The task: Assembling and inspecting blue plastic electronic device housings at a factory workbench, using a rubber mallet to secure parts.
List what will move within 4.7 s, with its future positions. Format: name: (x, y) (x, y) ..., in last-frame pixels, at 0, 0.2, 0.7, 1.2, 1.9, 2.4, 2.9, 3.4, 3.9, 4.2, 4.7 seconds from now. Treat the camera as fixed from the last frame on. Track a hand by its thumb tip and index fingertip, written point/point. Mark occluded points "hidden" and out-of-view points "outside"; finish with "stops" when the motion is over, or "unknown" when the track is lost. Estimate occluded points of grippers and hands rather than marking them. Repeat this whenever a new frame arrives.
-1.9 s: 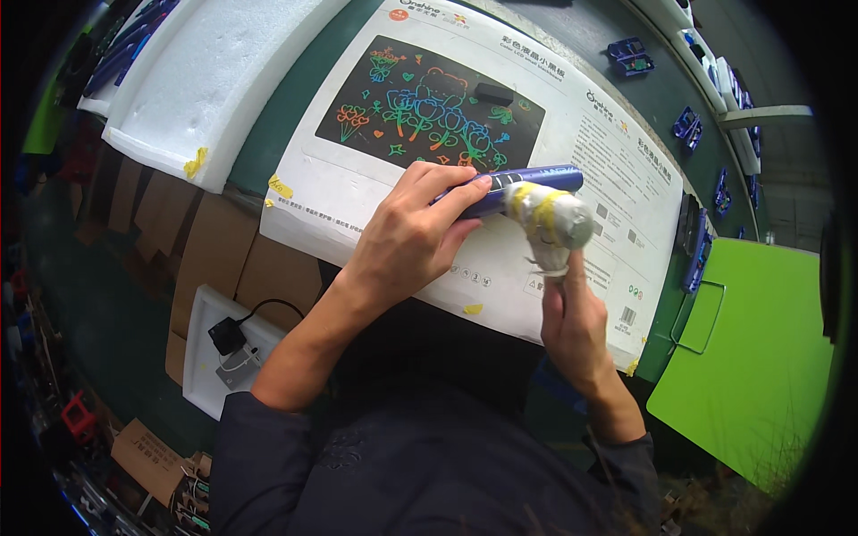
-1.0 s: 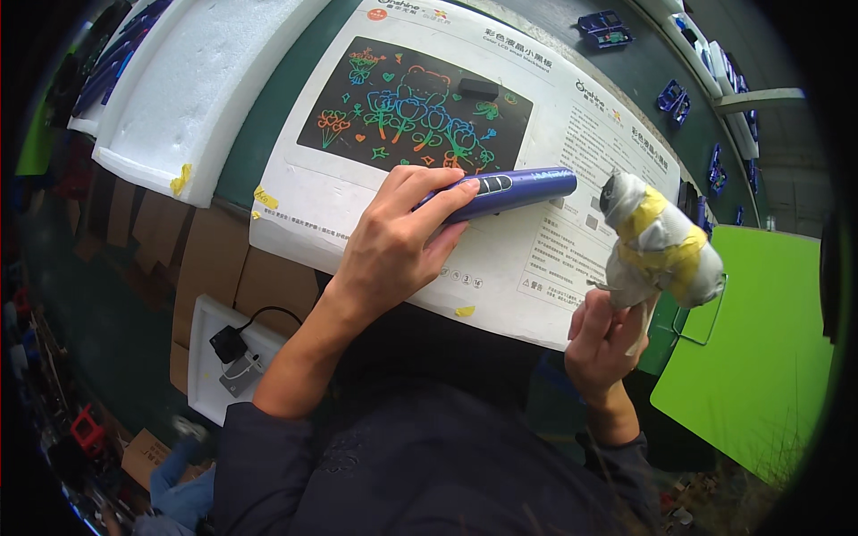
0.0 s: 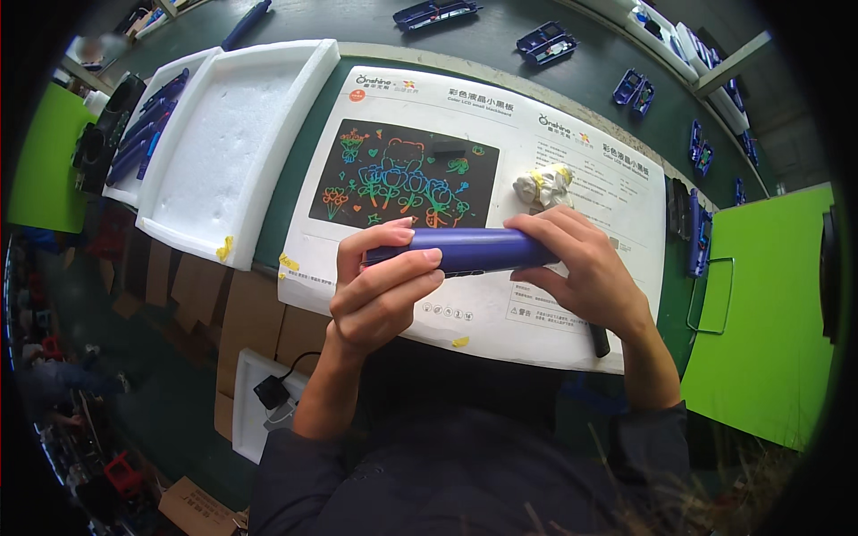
blue plastic device housing: (463, 249) (448, 231) (351, 25) outside stops
blue plastic device housing: (436, 15) (436, 15) (436, 15) (436, 15) (398, 5) (432, 33) (351, 139) (310, 99) (397, 138) (549, 239) (509, 271)
blue plastic device housing: (546, 44) (546, 44) (546, 44) (546, 44) (545, 64) (625, 161) (617, 202) stops
blue plastic device housing: (634, 91) (634, 91) (634, 91) (634, 91) (634, 91) (634, 91) (588, 63) (567, 45) (496, 120) (497, 127) (497, 127)
left hand: (433, 268)/(440, 272) (403, 239)/(404, 236) (360, 220)/(322, 182) (398, 77)/(384, 60) (383, 26)/(366, 6) (402, 66)/(393, 28) (324, 202)/(295, 141) (308, 159)/(266, 120) (422, 201)/(374, 149) (511, 327)/(496, 242) (503, 266)/(487, 226)
right hand: (523, 281)/(512, 220) (509, 260)/(499, 214) (360, 64)/(392, 70) (409, 15)/outside (544, 110)/(550, 92) (620, 210)/(629, 189) (559, 66)/(590, 50) (555, 62)/(557, 55) (514, 174)/(513, 136) (534, 274)/(529, 235) (520, 314)/(543, 291)

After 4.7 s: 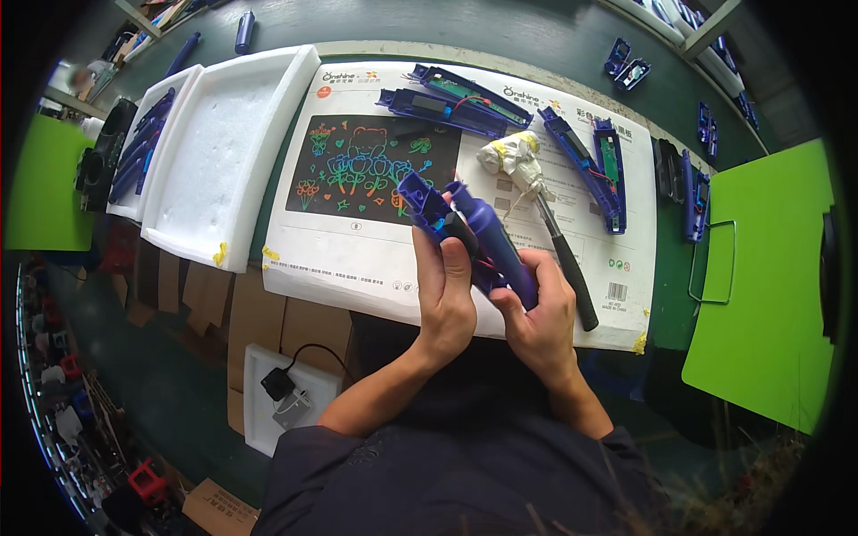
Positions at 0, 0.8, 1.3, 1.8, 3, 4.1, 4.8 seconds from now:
blue plastic device housing: (469, 241) (463, 238) (479, 237) (479, 239) (461, 284) (484, 278) (441, 266)
left hand: (461, 237)/(447, 199) (487, 259)/(448, 204) (479, 290)/(466, 205) (474, 289)/(456, 207) (463, 349)/(434, 249) (506, 315)/(460, 248) (370, 317)/(354, 250)
right hand: (486, 286)/(513, 261) (497, 310)/(507, 255) (496, 301)/(509, 240) (495, 300)/(510, 241) (524, 249)/(514, 241) (535, 224)/(516, 248) (529, 247)/(504, 216)

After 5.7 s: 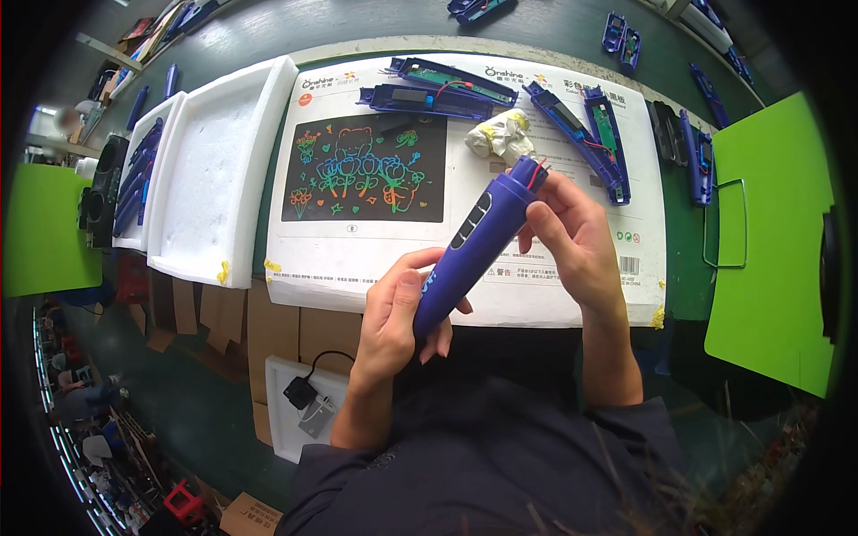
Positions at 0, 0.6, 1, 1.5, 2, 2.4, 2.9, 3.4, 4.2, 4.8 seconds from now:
mallet with tape-wrapped head: (512, 147) (512, 147) (512, 147) (512, 147) (512, 147) (512, 147) (512, 147) (532, 169) (489, 234) (563, 200)
blue plastic device housing: (476, 248) (481, 217) (523, 244) (474, 240) (488, 269) (453, 248) (449, 251) (450, 218) (442, 215) (439, 214)
left hand: (408, 268)/(446, 253) (482, 291)/(468, 244) (505, 289)/(493, 253) (452, 284)/(485, 250) (452, 307)/(491, 267) (441, 281)/(454, 243) (428, 285)/(459, 257) (445, 259)/(425, 210) (448, 248)/(443, 214) (445, 249)/(440, 215)
right hand: (524, 208)/(511, 179) (515, 179)/(493, 153) (616, 165)/(497, 219) (603, 177)/(576, 174) (556, 215)/(547, 198) (542, 206)/(561, 178) (540, 212)/(555, 184) (549, 201)/(559, 189) (551, 263)/(541, 203) (591, 253)/(596, 202)

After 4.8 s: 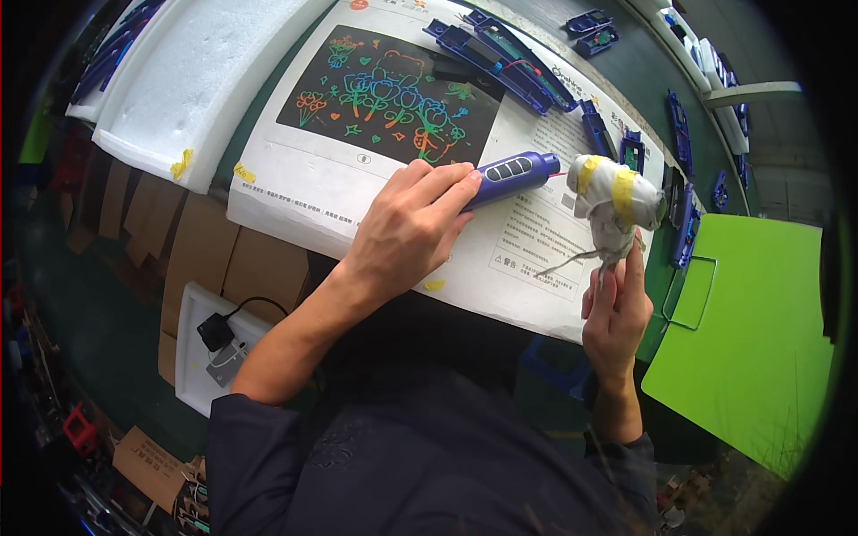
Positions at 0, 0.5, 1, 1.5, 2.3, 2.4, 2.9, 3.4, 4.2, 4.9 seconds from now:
mallet with tape-wrapped head: (614, 221) (593, 218) (599, 226) stops
blue plastic device housing: (493, 181) (504, 199) (403, 42) outside outside stops
blue plastic device housing: (631, 11) (631, 11) (631, 11) (631, 11) outside outside (558, 215) (561, 232) (549, 231) (547, 232)
left hand: (461, 218)/(478, 182) (452, 233)/(466, 211) (367, 85)/(370, 41) outside outside (528, 26)/outside (553, 237)/(524, 161) (540, 300)/(510, 181) (536, 307)/(530, 188) (545, 298)/(534, 190)
right hand: (600, 274)/(622, 232) (599, 261)/(618, 222) (587, 148)/(586, 119) outside outside (564, 60)/(560, 29) (535, 297)/(577, 254) (556, 296)/(589, 246) (551, 302)/(582, 258) (538, 286)/(575, 245)

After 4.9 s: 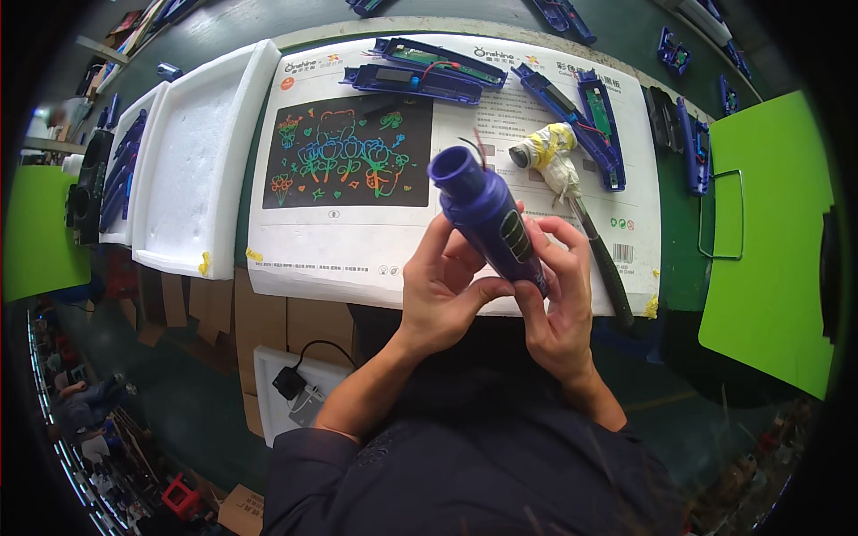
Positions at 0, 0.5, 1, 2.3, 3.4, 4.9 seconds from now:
blue plastic device housing: (489, 222) (486, 281) (513, 219) (431, 235) (461, 188) outside
blue plastic device housing: (369, 4) (369, 4) (369, 4) (369, 4) (369, 4) (269, 4)
blue plastic device housing: (563, 16) (563, 16) (563, 16) (563, 16) (563, 16) (321, 29)
left hand: (514, 286)/(470, 186) (505, 322)/(464, 235) (507, 288)/(481, 223) (379, 179)/(378, 215) (389, 219)/(457, 253) (283, 9)/(265, 16)
right hand: (513, 275)/(529, 224) (554, 232)/(543, 250) (547, 198)/(493, 229) (483, 139)/(467, 188) (498, 187)/(502, 139) (330, 58)/(346, 17)

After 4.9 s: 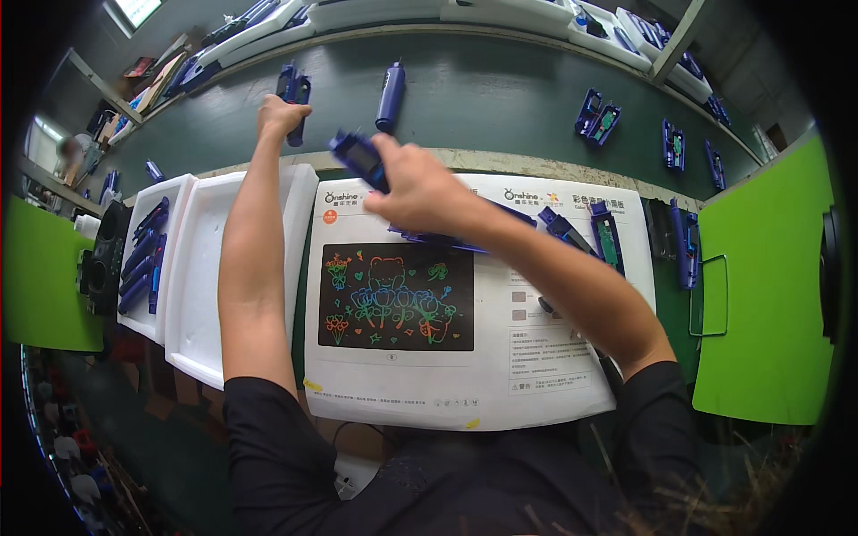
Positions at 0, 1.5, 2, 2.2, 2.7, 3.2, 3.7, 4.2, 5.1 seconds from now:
blue plastic device housing: (292, 100) (364, 284) stops
blue plastic device housing: (362, 161) (506, 376) (523, 378) (522, 376) (518, 383) (514, 388) (520, 426) (521, 422) (532, 405)
left hand: (308, 110)/(288, 114) (508, 374)/(475, 338) (523, 394)/(496, 358) (529, 410)/(499, 358) (526, 417)/(517, 369) (519, 412)/(509, 371) (536, 453)/(514, 395) (500, 462)/(478, 387) (464, 453)/(466, 382)
right hand: (375, 197)/(384, 146) (531, 413)/(554, 357) (549, 413)/(560, 363) (538, 414)/(553, 361) (537, 415)/(545, 371) (523, 421)/(531, 380) (566, 378)/(554, 380) (541, 396)/(550, 371) (570, 392)/(574, 346)

